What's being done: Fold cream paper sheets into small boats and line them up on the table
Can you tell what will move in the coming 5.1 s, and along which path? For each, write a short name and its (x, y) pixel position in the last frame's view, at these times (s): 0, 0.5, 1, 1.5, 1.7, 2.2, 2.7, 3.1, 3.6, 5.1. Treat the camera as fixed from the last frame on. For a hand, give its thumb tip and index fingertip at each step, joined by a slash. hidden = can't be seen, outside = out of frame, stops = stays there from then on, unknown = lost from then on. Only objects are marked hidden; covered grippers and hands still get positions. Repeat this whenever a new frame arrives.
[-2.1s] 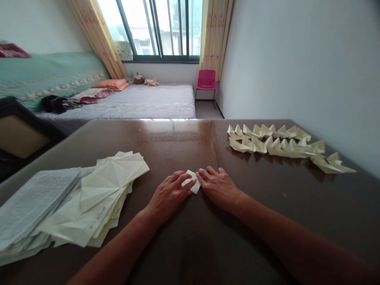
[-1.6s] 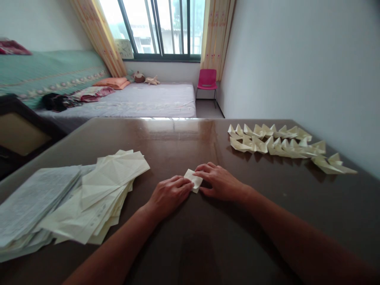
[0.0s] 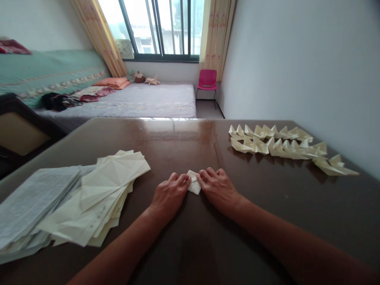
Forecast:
small folded cream paper: (194, 182) (193, 183) (193, 186) (191, 176) (192, 174) (193, 177) (192, 180) (191, 178) (191, 178) (196, 186)
left hand: (185, 187)/(192, 181) (179, 191)/(185, 186) (187, 187)/(187, 188) (186, 180)/(186, 179) (186, 178)/(185, 174) (185, 182)/(190, 181) (188, 187)/(190, 187) (186, 179)/(183, 185) (187, 178)/(181, 181) (180, 185)/(186, 181)
right hand: (202, 184)/(197, 177) (208, 187)/(202, 182) (198, 184)/(201, 180) (196, 179)/(197, 171) (198, 176)/(200, 175) (200, 182)/(199, 180) (201, 186)/(198, 185) (199, 177)/(197, 177) (198, 176)/(198, 174) (201, 170)/(201, 172)

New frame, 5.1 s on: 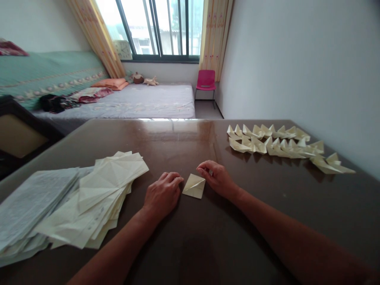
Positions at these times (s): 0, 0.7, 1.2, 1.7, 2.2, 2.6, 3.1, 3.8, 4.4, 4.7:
small folded cream paper: (194, 186) (195, 175) (193, 180) (190, 176) (188, 181) (191, 183) (192, 184) stops
left hand: (178, 186)/(185, 182) (188, 180)/(185, 179) (192, 182)/(192, 173) (188, 176)/(188, 175) (189, 180)/(190, 169) (191, 182)/(193, 169) (191, 183)/(194, 168) (192, 188)/(195, 167) (186, 182)/(189, 182) (190, 186)/(192, 187)
right hand: (200, 170)/(199, 173) (197, 173)/(196, 173) (194, 178)/(190, 173) (201, 170)/(196, 168) (190, 185)/(185, 175) (190, 185)/(187, 177) (192, 186)/(188, 178) (196, 183)/(191, 179) (200, 182)/(194, 180) (201, 183)/(199, 183)

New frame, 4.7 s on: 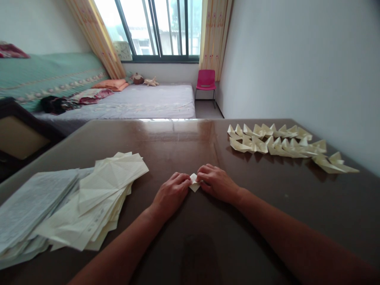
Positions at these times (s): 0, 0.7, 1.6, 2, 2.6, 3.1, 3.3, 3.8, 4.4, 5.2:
left hand: (190, 186)/(193, 187) (189, 193)/(200, 186) (193, 199)/(200, 190) (193, 195)/(198, 193) (189, 188)/(191, 180) (191, 191)/(192, 182) (190, 185)/(191, 182) (189, 186)/(191, 182) (187, 182)/(187, 181) (188, 185)/(190, 186)
right hand: (201, 183)/(199, 184) (203, 190)/(195, 190) (201, 185)/(191, 176) (198, 181)/(197, 176) (198, 188)/(195, 179) (198, 193)/(198, 184) (195, 186)/(197, 181) (196, 184)/(195, 185) (198, 179)/(198, 182) (197, 182)/(195, 186)

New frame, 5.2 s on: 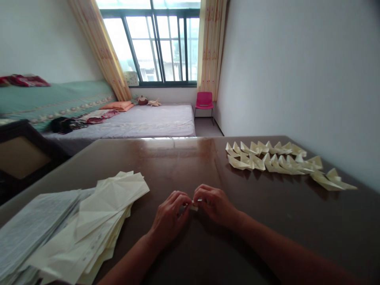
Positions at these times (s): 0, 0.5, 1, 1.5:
small folded cream paper: (194, 207) (188, 196) (193, 205) (194, 208)
left hand: (189, 206)/(190, 206) (179, 192)/(179, 194) (188, 199)/(191, 194) (190, 205)/(191, 207)
right hand: (198, 202)/(196, 206) (197, 195)/(197, 197) (197, 198)/(196, 198) (197, 200)/(197, 205)

